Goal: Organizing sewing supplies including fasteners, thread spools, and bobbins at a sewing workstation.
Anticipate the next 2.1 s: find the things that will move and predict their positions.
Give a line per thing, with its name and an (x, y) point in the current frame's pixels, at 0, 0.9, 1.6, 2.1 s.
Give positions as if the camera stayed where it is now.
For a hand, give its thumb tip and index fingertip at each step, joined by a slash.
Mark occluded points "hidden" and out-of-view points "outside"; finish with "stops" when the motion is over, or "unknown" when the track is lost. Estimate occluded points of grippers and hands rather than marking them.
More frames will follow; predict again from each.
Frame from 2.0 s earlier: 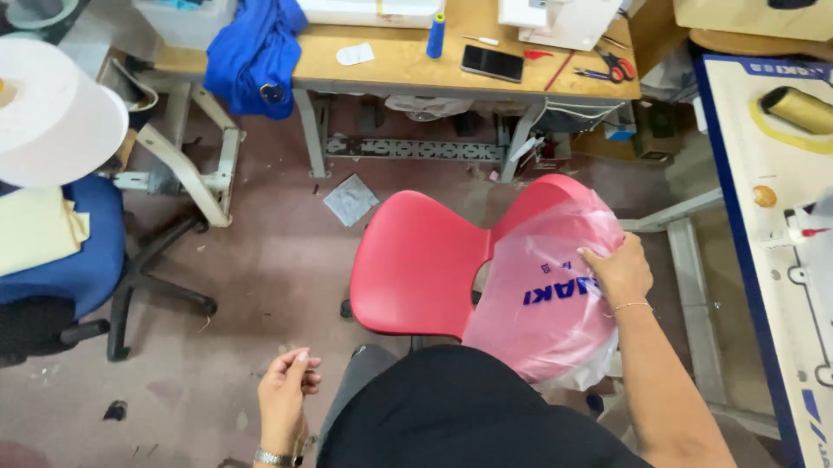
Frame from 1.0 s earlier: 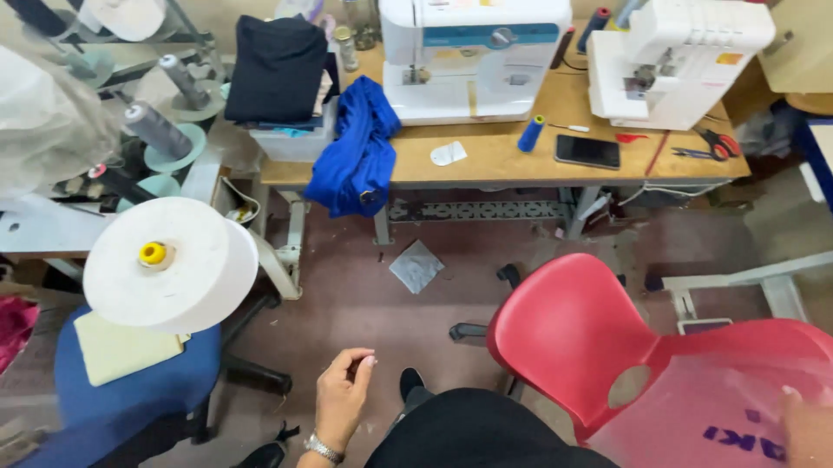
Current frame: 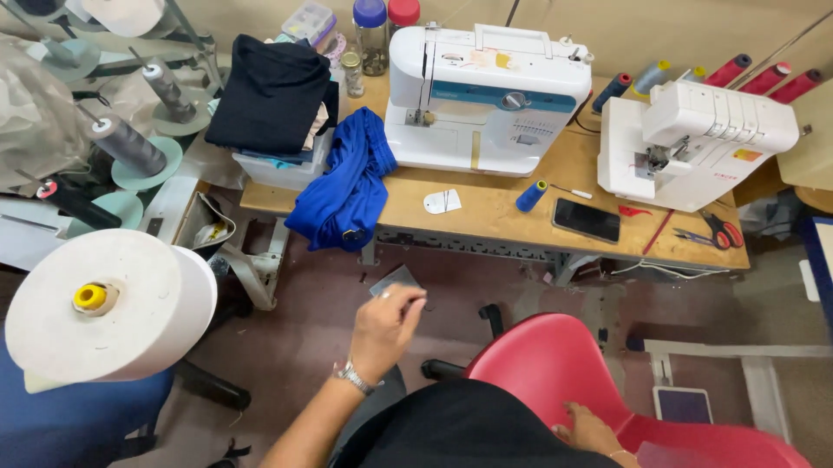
left hand: (420, 301)/(423, 303) (478, 185)/(482, 190) (373, 127)/(366, 120) (332, 137)/(304, 82)
right hand: (553, 426)/(565, 402) (294, 361)/(359, 336) (471, 375)/(478, 384) (486, 403)/(483, 399)

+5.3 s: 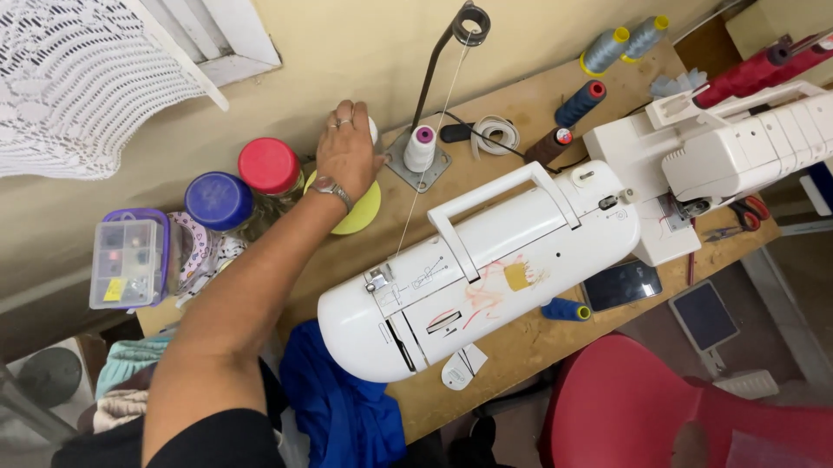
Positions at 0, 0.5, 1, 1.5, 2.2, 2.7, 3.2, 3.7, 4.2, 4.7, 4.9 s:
clear honey tub of buttons: (346, 212) (358, 206) (322, 163) outside outside outside outside outside outside outside outside
yellow plastic lid: (349, 208) (363, 199) (280, 151) outside outside outside outside outside outside outside outside
left hand: (381, 161)/(363, 111) (355, 237)/(385, 169) (295, 218)/(293, 57) outside outside outside outside outside outside outside outside

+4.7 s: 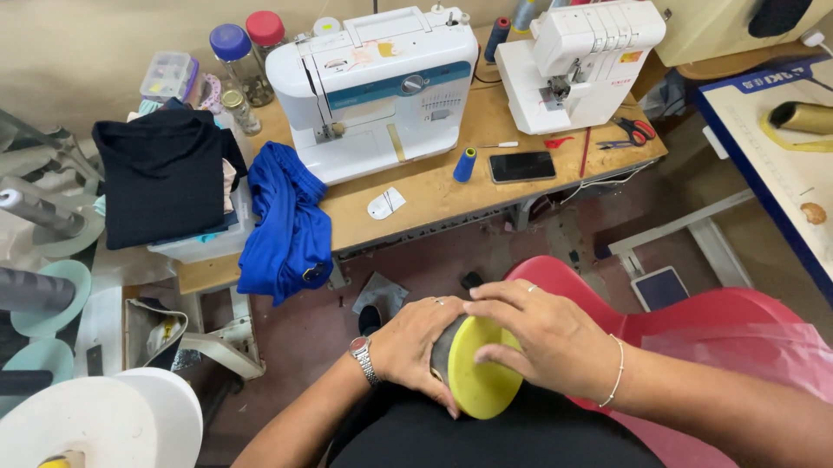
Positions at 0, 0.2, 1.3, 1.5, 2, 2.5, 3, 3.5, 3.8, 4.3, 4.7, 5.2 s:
clear honey tub of buttons: (456, 358) (446, 351) (414, 284) (403, 276) (408, 259) (395, 256) (333, 228) (310, 222) (309, 195) (325, 190) (362, 213) (413, 287)
yellow plastic lid: (484, 365) (471, 352) (415, 187) (400, 173) (389, 166) (385, 167) (309, 151) (291, 151) (293, 129) (308, 117) (350, 148) (415, 258)
small translucent canister: hidden hidden (430, 274) (417, 261) (498, 225) (479, 208) (471, 200) (460, 196) (456, 194) (446, 192) stops
left hand: (456, 419)/(479, 316) (458, 401)/(465, 300) (417, 346)/(382, 229) (422, 324)/(368, 216) (424, 312)/(360, 209) (416, 294)/(358, 204) (367, 275)/(290, 189) (328, 240)/(272, 186) (322, 205)/(276, 160) (353, 234)/(293, 156) (386, 267)/(324, 180) (436, 310)/(380, 228)
right hand: (478, 362)/(469, 307) (472, 426)/(460, 294) (482, 226)/(493, 207) (411, 278)/(404, 230) (477, 203)/(467, 206) (374, 255)/(388, 251) (443, 193)/(447, 189) (421, 207)/(425, 200) (446, 200)/(448, 180) (437, 195)/(447, 179) (398, 147)/(376, 142) (447, 320)/(391, 270)

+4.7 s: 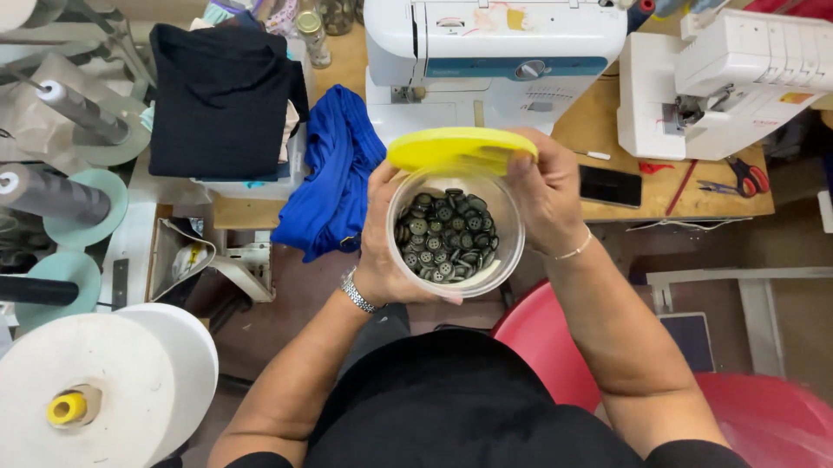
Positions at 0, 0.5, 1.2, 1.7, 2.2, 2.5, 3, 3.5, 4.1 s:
clear honey tub of buttons: (454, 234) (484, 331) (474, 370) (453, 283) (406, 173) outside outside outside outside
yellow plastic lid: (461, 149) (503, 309) (488, 333) (443, 272) (380, 162) outside outside outside outside
left hand: (465, 306)/(419, 180) (506, 368)/(462, 248) (448, 317)/(471, 288) (464, 307)/(473, 213) (386, 220)/(396, 108) (295, 36)/outside outside outside outside
right hand: (521, 166)/(491, 146) (534, 412)/(478, 325) (491, 402)/(497, 330) (429, 337)/(443, 225) (385, 194)/(410, 105) (292, 27)/outside outside outside outside

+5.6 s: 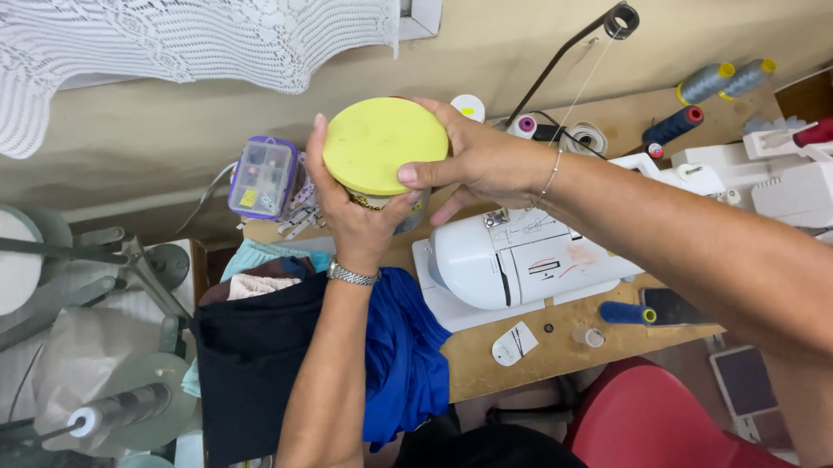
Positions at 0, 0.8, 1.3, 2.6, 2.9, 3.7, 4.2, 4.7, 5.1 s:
clear honey tub of buttons: (383, 182) (423, 184) (459, 176) hidden hidden hidden (497, 161) hidden hidden
yellow plastic lid: (385, 146) (432, 163) (468, 158) hidden hidden hidden (506, 157) hidden hidden
small translucent canister: (588, 337) (588, 337) (588, 337) (588, 337) (588, 337) (588, 337) (588, 337) (568, 317) outside
single dark button: (548, 328) (548, 328) (548, 328) (548, 328) (548, 328) (540, 316) (600, 421) outside outside
glass jar with white lid: (466, 112) (471, 114) (476, 95) hidden hidden hidden (493, 136) hidden hidden
white needle card: (514, 343) (514, 343) (514, 343) (514, 343) (516, 329) (478, 328) (509, 343) (500, 330) hidden
left hand: (420, 187)/(310, 118) (470, 194)/(413, 152) (486, 194)/(444, 149) (506, 355)/(498, 350) (523, 347)/(507, 316) (486, 338)/(485, 316) (551, 351)/(550, 333) (571, 337)/(582, 325) outside
right hand: (389, 174)/(404, 98) (493, 118)/(465, 101) (492, 108)/(477, 68) (775, 464)/(762, 432) outside (535, 336)/(535, 315) (516, 333)/(515, 329) outside outside

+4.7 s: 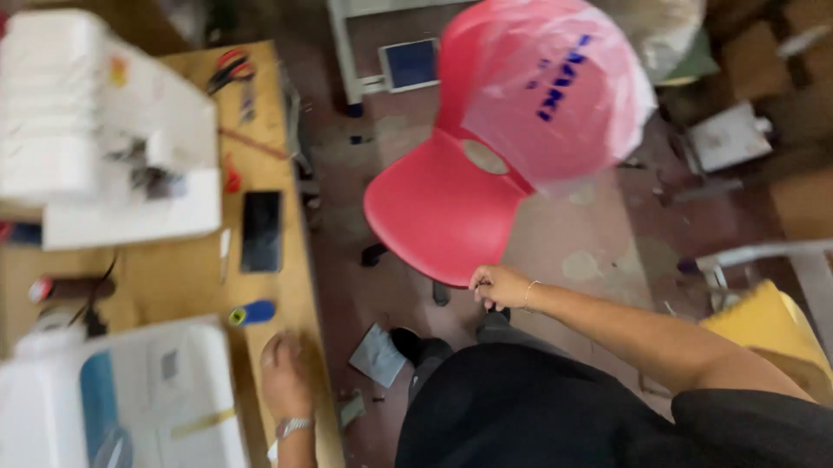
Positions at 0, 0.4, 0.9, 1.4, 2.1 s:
small translucent canister: (284, 343) (453, 262) (776, 214) outside outside
single dark button: (480, 286) (602, 292) hidden hidden hidden
left hand: (301, 347)/(290, 334) (460, 269)/(446, 248) (814, 224)/(800, 197) outside outside
right hand: (481, 293)/(473, 292) (600, 285)/(599, 279) (780, 260)/(777, 223) outside outside

